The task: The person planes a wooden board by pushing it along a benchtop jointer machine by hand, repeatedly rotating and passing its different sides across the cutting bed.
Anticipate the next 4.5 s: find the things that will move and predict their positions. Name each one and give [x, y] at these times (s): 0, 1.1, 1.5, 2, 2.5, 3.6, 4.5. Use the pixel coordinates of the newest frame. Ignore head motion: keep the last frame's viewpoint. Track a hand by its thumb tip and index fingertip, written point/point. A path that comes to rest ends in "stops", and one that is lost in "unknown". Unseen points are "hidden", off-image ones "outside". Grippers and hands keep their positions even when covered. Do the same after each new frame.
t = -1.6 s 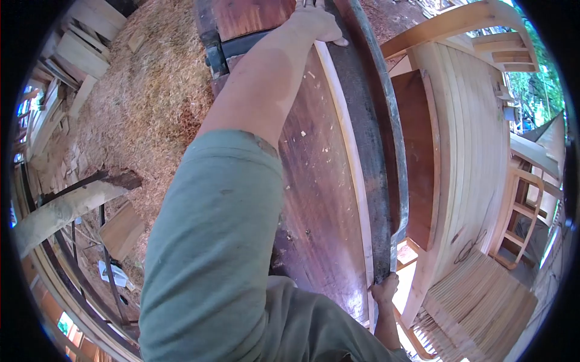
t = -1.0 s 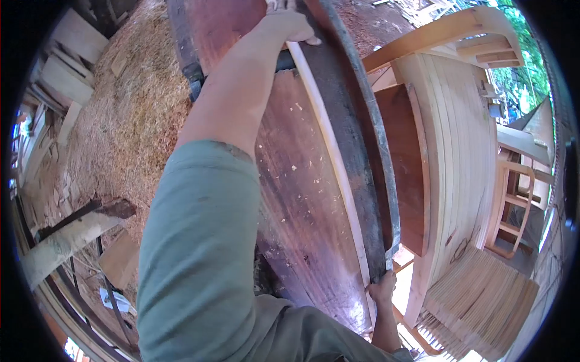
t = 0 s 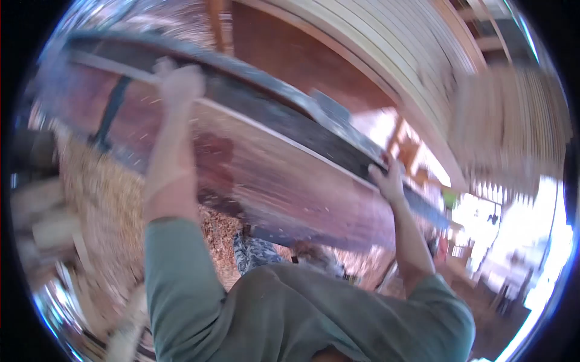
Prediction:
long dark wooden board with a pale edge: [258, 110] [237, 93] [226, 91] [201, 80] [189, 75] [158, 61] [175, 61]
left hand: [194, 75]/[188, 77] [181, 63]/[173, 66] [167, 58]/[161, 61] [151, 53]/[145, 55] [135, 49]/[131, 48] [107, 45]/[107, 45] [133, 53]/[127, 48]
right hand: [371, 172]/[385, 156] [416, 221]/[424, 201] [410, 220]/[419, 196] [401, 213]/[413, 192] [393, 206]/[404, 181] [359, 188]/[373, 160] [339, 179]/[354, 147]

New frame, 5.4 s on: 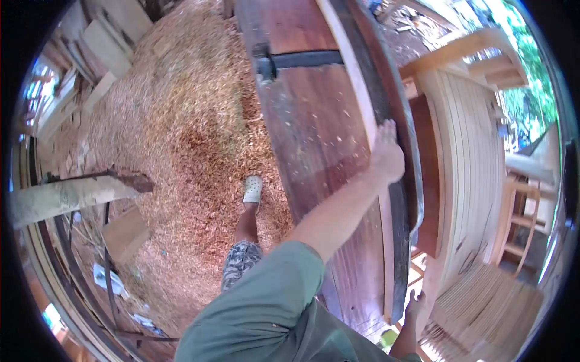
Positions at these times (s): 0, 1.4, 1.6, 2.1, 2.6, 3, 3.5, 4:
long dark wooden board with a pale edge: [382, 127] [389, 156] [389, 146] [389, 143] [391, 151] [388, 135] [382, 108] [377, 89]
left hand: [394, 154]/[390, 137] [395, 120]/[388, 108] [391, 102]/[383, 90] [382, 80]/[374, 69] [379, 75]/[370, 65] [371, 55]/[362, 45] [363, 37]/[356, 28] [353, 20]/[346, 14]
right hand: [411, 292]/[421, 293] [395, 300]/[392, 304] [394, 295]/[393, 296] [402, 284]/[415, 277] [392, 280]/[398, 271] [392, 268]/[397, 254] [392, 251]/[396, 235] [393, 225]/[396, 215]

